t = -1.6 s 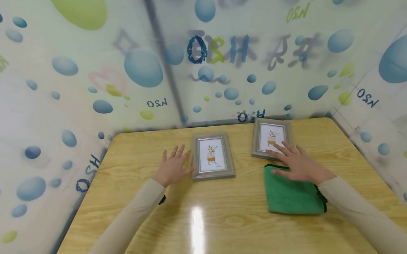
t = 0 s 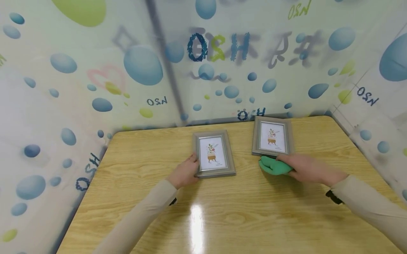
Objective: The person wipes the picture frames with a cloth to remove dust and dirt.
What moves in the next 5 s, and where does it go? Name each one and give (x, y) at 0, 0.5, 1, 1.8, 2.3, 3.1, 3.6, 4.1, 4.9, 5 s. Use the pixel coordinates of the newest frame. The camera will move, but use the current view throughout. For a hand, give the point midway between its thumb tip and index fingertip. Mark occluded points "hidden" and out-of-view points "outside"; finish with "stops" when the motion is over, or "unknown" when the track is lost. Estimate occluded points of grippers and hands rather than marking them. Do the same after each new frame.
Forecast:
green cloth with black trim: (277, 167) (270, 145) (246, 127) (228, 132) (228, 132) (206, 136) (217, 137) (233, 136) (212, 139) (214, 139)
gray picture frame with plant print: (213, 154) (215, 155) (220, 159) (224, 161) stops
left hand: (195, 170) (197, 175) (201, 180) (207, 183) stops
right hand: (278, 167) (264, 133) (241, 114) (222, 135) (221, 136) (201, 140) (217, 143) (232, 141) (211, 145) (214, 145)

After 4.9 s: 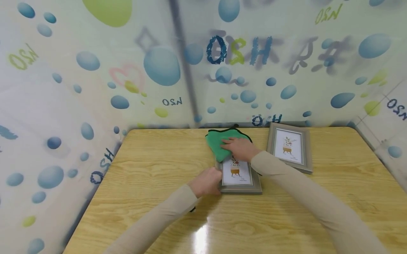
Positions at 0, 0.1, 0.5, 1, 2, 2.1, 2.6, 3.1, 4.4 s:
green cloth with black trim: (225, 143) (228, 143) (245, 141) (242, 136) (247, 161) (247, 164) (247, 170) (242, 156) (247, 144)
right hand: (224, 149) (227, 149) (243, 145) (238, 142) (244, 174) (246, 177) (249, 180) (242, 165) (244, 150)

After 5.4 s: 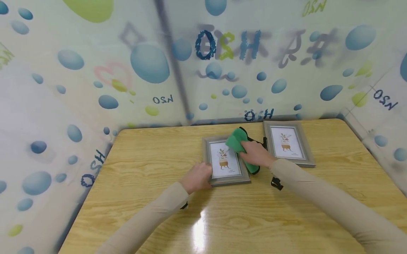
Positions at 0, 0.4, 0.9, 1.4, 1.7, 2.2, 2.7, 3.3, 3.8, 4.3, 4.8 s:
green cloth with black trim: (242, 147) (240, 136) (244, 153) (242, 151) (238, 138) (232, 137) (213, 140) (219, 141) (235, 140) (220, 142) (222, 148)
right hand: (240, 153) (235, 141) (240, 162) (238, 162) (231, 146) (222, 147) (206, 147) (217, 148) (225, 153) (210, 152) (222, 155)

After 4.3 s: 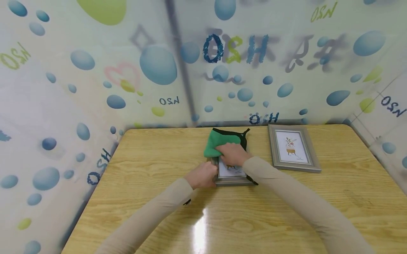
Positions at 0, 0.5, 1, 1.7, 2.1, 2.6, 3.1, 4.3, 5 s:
green cloth with black trim: (225, 144) (227, 150) (242, 150) (222, 150) (234, 153) (239, 152) (224, 153) (245, 160) (245, 159)
left hand: (212, 182) (212, 182) (212, 182) (214, 183) (213, 183) (213, 183) (212, 185) (216, 182) (210, 148)
right hand: (215, 154) (227, 158) (240, 162) (219, 160) (234, 162) (228, 164) (216, 165) (240, 173) (240, 173)

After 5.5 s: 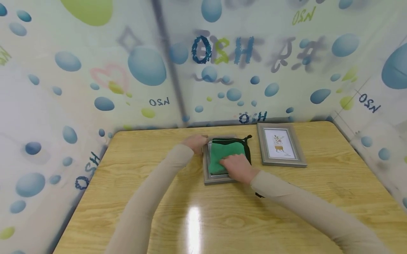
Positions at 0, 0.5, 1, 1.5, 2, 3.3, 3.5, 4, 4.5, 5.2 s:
green cloth with black trim: (228, 156) (218, 163) (237, 161) (223, 165) (224, 169) (221, 177) (236, 174) (229, 174) (222, 177) (233, 171)
right hand: (222, 168) (215, 173) (233, 172) (216, 176) (224, 179) (220, 187) (235, 185) (224, 187) (219, 189) (230, 184)

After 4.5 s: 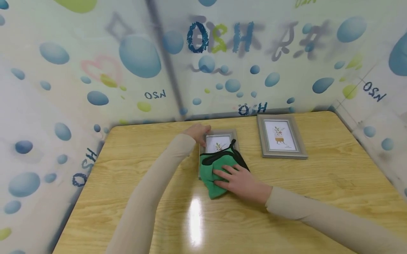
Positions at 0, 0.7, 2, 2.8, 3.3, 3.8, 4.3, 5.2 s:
green cloth with black trim: (221, 172) (233, 166) (211, 159) (212, 153) (212, 151) (212, 166) (211, 149) (203, 170)
left hand: (204, 140) (204, 139) (203, 136) (202, 132) (202, 131) (201, 135) (202, 131) (201, 135)
right hand: (219, 184) (229, 179) (204, 166) (204, 160) (206, 159) (208, 174) (203, 155) (196, 183)

